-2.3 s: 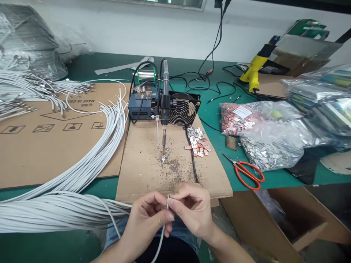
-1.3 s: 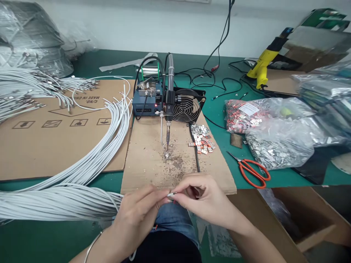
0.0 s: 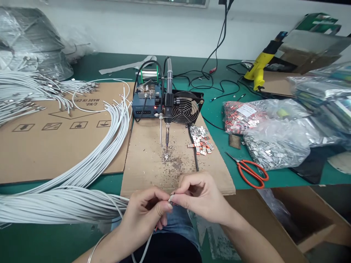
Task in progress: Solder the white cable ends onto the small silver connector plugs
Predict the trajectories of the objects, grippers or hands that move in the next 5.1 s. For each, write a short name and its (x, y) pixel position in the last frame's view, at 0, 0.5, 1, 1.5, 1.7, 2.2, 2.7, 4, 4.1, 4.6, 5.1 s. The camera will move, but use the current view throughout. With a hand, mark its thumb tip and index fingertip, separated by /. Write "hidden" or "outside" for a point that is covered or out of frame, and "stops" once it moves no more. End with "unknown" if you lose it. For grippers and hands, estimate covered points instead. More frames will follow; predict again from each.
white cable: (148, 243) (146, 243) (151, 253) (149, 247) (154, 238) (151, 212) (122, 189) (132, 181) stops
left hand: (173, 201)/(171, 210) (167, 212)/(162, 218) (174, 211)/(169, 219) (170, 206)/(168, 212) (173, 203)/(168, 211) (162, 190)/(156, 196) (162, 157)/(161, 162) (164, 153)/(167, 159) (164, 153)/(166, 160) (164, 153)/(165, 158) (165, 153)/(167, 157)
right hand: (168, 202)/(175, 206) (171, 203)/(171, 197) (181, 188)/(188, 197) (167, 200)/(172, 204) (169, 194)/(178, 202) (194, 160)/(188, 158) (194, 146)/(194, 150) (167, 153)/(168, 152) (167, 154)/(168, 152) (168, 152)/(169, 151) (168, 151)/(169, 151)

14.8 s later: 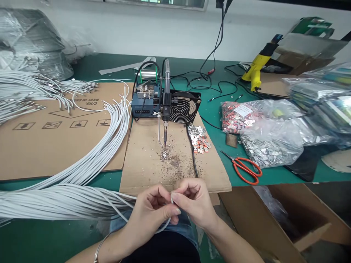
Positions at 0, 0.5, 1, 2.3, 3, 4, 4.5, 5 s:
white cable: (164, 227) (157, 232) (150, 235) (160, 221) (158, 224) (158, 218) (171, 209) (155, 229)
left hand: (185, 210)/(168, 210) (178, 209)/(172, 213) (181, 208)/(176, 220) (177, 197)/(176, 203) (179, 200)/(177, 208) (169, 195)/(176, 199) (168, 196)/(178, 194) (176, 195)/(175, 207)
right hand: (171, 196)/(178, 203) (173, 199)/(172, 194) (179, 194)/(188, 200) (175, 194)/(175, 197) (178, 197)/(179, 195) (183, 185)/(185, 186) (174, 191)/(178, 193) (177, 193)/(173, 197)

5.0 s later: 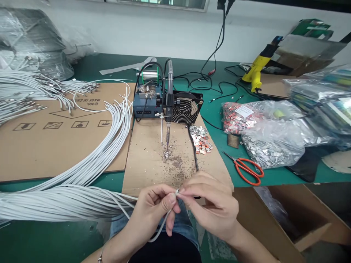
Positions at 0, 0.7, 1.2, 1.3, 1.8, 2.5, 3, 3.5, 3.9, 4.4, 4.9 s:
white cable: (160, 230) (177, 209) (180, 205) (182, 204) (179, 207) (178, 208) (178, 207) (151, 206) (141, 184) (142, 179) (143, 177)
small silver connector plug: hidden hidden hidden hidden hidden hidden hidden hidden (203, 139) (172, 151) (171, 150)
left hand: (181, 196)/(180, 208) (177, 197)/(186, 195) (179, 196)/(186, 197) (182, 195)/(186, 198) (181, 192)/(187, 187) (176, 197)/(188, 200) (177, 196)/(175, 199) (161, 178)/(156, 184) (162, 155)/(161, 160) (165, 153)/(165, 158) (165, 153)/(167, 158)
right hand: (182, 194)/(178, 198) (181, 194)/(183, 200) (183, 191)/(190, 200) (183, 191)/(191, 202) (187, 191)/(191, 206) (181, 197)/(183, 201) (174, 186)/(181, 194) (211, 146)/(207, 147) (208, 143)/(207, 145) (169, 153)/(169, 150) (170, 154)/(171, 151)

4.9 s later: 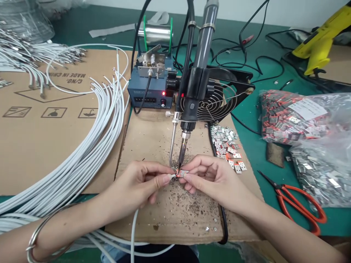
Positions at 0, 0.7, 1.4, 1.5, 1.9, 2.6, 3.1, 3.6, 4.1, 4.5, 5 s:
left hand: (173, 179)/(176, 183) (175, 179)/(173, 185) (174, 177)/(171, 183) (174, 177)/(171, 184) (174, 178)/(171, 184) (175, 178)/(174, 182) (176, 178)/(173, 182) (175, 176)/(169, 183) (174, 177)/(170, 186) (174, 175)/(172, 185) (175, 176)/(169, 189)

